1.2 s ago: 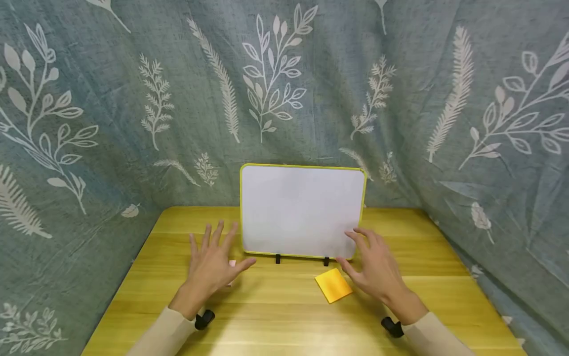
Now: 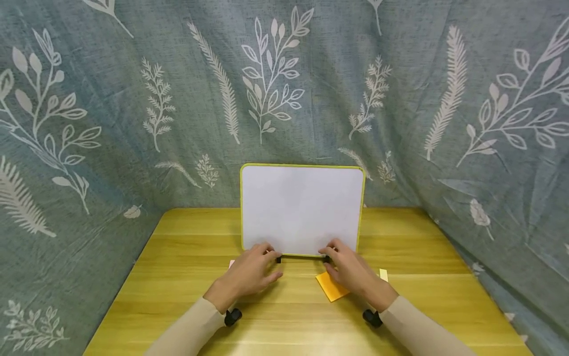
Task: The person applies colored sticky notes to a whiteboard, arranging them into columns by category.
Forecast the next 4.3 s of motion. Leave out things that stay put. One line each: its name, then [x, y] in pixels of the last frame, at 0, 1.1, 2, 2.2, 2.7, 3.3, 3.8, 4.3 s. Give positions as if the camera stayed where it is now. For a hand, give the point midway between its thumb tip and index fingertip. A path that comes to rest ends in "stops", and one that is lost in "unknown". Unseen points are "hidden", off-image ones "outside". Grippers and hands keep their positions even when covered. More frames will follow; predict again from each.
narrow pink sticky note pad: [230, 267] [230, 267] hidden hidden [231, 274] [242, 277] [256, 279] [275, 281]
left hand: [289, 260] [290, 261] [267, 262] [258, 264] [242, 271] [252, 275] [264, 276] [283, 278]
right hand: [327, 255] [331, 253] [331, 255] [330, 255] [317, 257] [304, 264] [290, 273] [284, 279]

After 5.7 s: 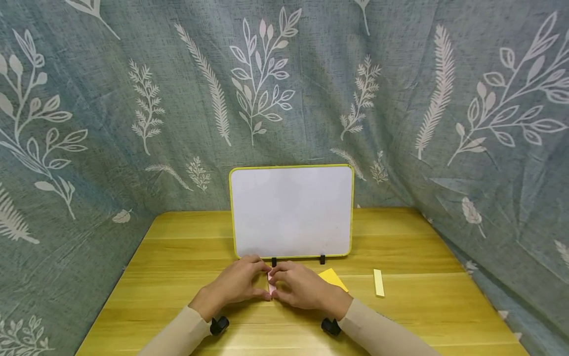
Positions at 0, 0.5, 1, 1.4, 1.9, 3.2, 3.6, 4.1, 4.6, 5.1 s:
pink sticky note strip: hidden hidden hidden [272, 281] [271, 273] [274, 261] [276, 244] [271, 235] [266, 216] [260, 204]
left hand: [279, 280] [279, 281] [280, 278] [279, 278] [278, 279] [279, 277] [279, 278] [278, 268] [251, 208] [243, 184]
right hand: [279, 284] [280, 282] [278, 278] [278, 275] [278, 267] [283, 251] [285, 240] [282, 235] [277, 219] [272, 209]

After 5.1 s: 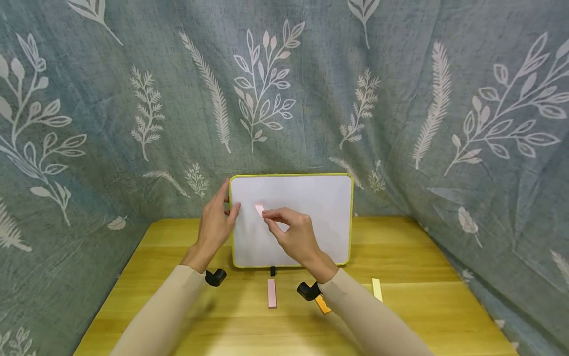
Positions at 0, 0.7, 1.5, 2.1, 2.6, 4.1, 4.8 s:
pink sticky note strip: [260, 211] [253, 200] stops
left hand: [243, 191] [244, 187] [251, 181] [256, 181] [259, 181] [252, 185] [251, 201]
right hand: [272, 216] [262, 208] [258, 203] [257, 206] [256, 207] [262, 223] [273, 233]

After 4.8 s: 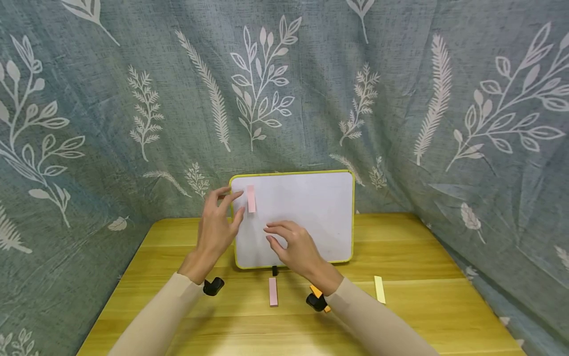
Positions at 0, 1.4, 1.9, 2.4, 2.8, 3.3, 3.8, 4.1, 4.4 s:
left hand: [251, 200] [272, 249] [273, 260] [275, 270] [276, 272] [276, 279] stops
right hand: [273, 232] [278, 259] [277, 272] [278, 284] [277, 289] stops

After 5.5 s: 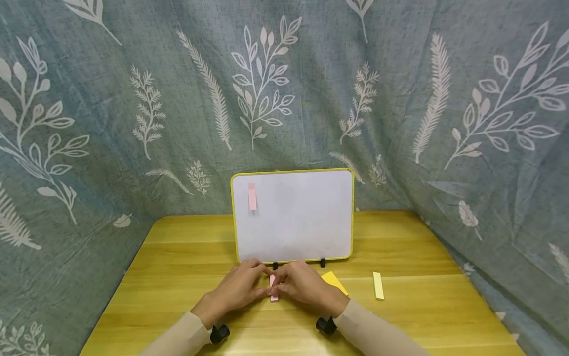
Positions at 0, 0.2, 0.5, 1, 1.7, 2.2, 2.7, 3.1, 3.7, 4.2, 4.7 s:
pink sticky note strip: hidden hidden hidden [275, 283] [275, 275] [276, 270] [277, 265] [278, 262] [273, 247] [266, 234] [263, 228]
left hand: [279, 279] [279, 279] [279, 279] [280, 280] [280, 280] [280, 279] [280, 278] [280, 278] [279, 280] [280, 276] [263, 247]
right hand: [278, 286] [278, 285] [278, 283] [280, 277] [283, 265] [284, 259] [286, 252] [286, 250] [284, 242] [278, 238] [273, 236]

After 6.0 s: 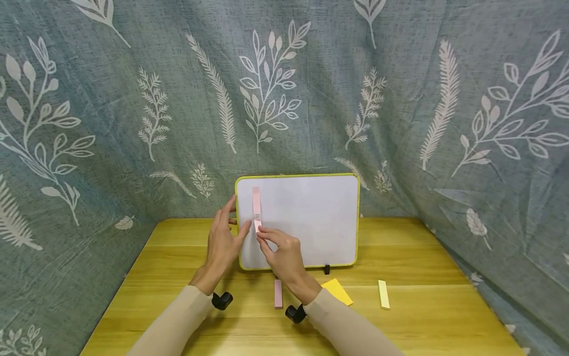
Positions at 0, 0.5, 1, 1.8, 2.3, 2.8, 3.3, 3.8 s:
left hand: [251, 208] [254, 205] [255, 203] [256, 198] [255, 199] [251, 203] [248, 216] [265, 241]
right hand: [265, 234] [264, 234] [264, 234] [263, 236] [263, 240] [269, 247] [276, 255] [282, 266]

